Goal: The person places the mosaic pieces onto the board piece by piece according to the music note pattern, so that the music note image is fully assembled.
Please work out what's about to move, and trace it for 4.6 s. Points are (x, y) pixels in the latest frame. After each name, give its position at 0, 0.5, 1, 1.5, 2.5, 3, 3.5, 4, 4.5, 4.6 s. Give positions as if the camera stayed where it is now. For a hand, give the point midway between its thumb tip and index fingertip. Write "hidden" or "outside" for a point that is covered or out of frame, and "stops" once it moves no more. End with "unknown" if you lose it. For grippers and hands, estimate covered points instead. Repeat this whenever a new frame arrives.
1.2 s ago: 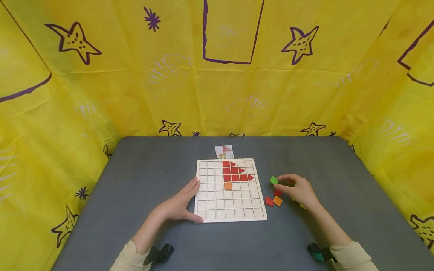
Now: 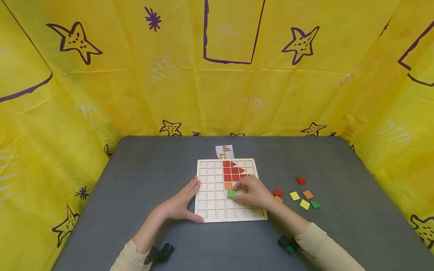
orange square tile: (279, 199) (279, 199) (278, 200) (278, 200) (267, 194) (244, 198) (230, 204) stops
right hand: (232, 197) (229, 196) (250, 193) (278, 202) (269, 199) (246, 202) (232, 207) (231, 206) (241, 200) (252, 196)

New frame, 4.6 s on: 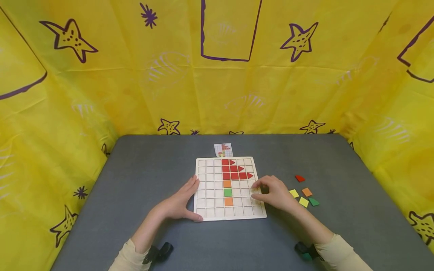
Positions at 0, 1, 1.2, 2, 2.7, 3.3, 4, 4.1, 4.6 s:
red quarter-circle tile: (277, 190) (277, 190) (275, 190) (233, 209) (230, 211) stops
right hand: (251, 195) (275, 192) (273, 192) (230, 212) (228, 212) (238, 202) (284, 191) (288, 191) (293, 194)

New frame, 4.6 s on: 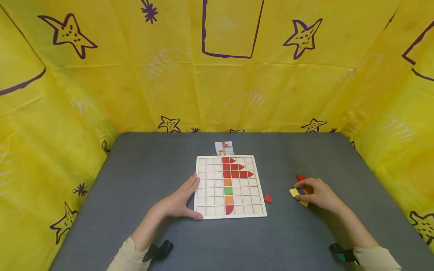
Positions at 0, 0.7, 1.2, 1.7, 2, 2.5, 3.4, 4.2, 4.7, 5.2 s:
yellow square tile: (294, 192) (279, 187) (241, 195) (221, 199) stops
yellow square tile: (304, 202) (304, 202) (304, 202) (304, 202) (304, 202) (304, 202) hidden (302, 199) (267, 189) (232, 202)
right hand: (294, 193) (280, 191) (241, 198) (220, 203) (219, 203) (219, 203) (270, 195) (303, 204) (267, 194) (232, 206)

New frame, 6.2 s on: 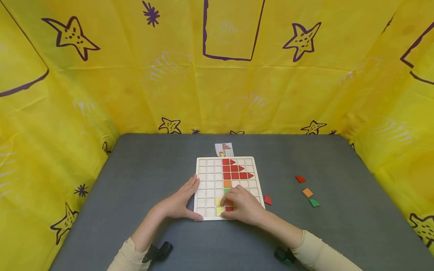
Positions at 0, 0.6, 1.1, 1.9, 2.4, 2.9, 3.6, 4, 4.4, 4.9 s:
orange square tile: (307, 193) (307, 193) (307, 193) (305, 192) (270, 187) (229, 194) (210, 203) stops
right hand: (219, 214) (222, 213) (271, 194) (305, 195) (270, 191) (228, 198) (209, 205) (213, 204) (252, 198) (301, 201)

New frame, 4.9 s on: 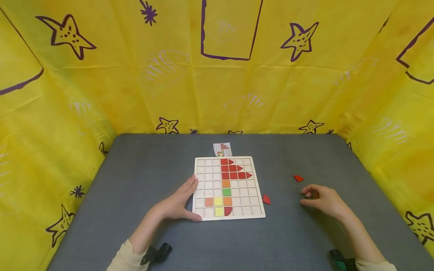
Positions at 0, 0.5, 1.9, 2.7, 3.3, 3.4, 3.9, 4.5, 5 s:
dark green quarter-circle tile: (310, 200) (308, 198) (264, 187) (217, 207) (211, 210) stops
right hand: (300, 200) (309, 201) (265, 190) (217, 211) (211, 213) (210, 213) (209, 212) (254, 196) (265, 200)

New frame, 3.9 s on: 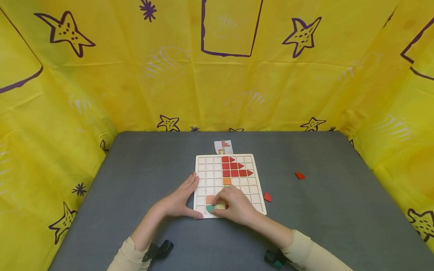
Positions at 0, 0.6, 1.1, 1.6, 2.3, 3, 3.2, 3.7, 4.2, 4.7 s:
red quarter-circle tile: (267, 197) (267, 197) (267, 196) (266, 196) (259, 189) (221, 190) stops
right hand: (210, 210) (255, 193) (266, 198) (264, 198) (256, 192) (217, 194) (215, 193) (216, 193) (224, 186) (279, 177)

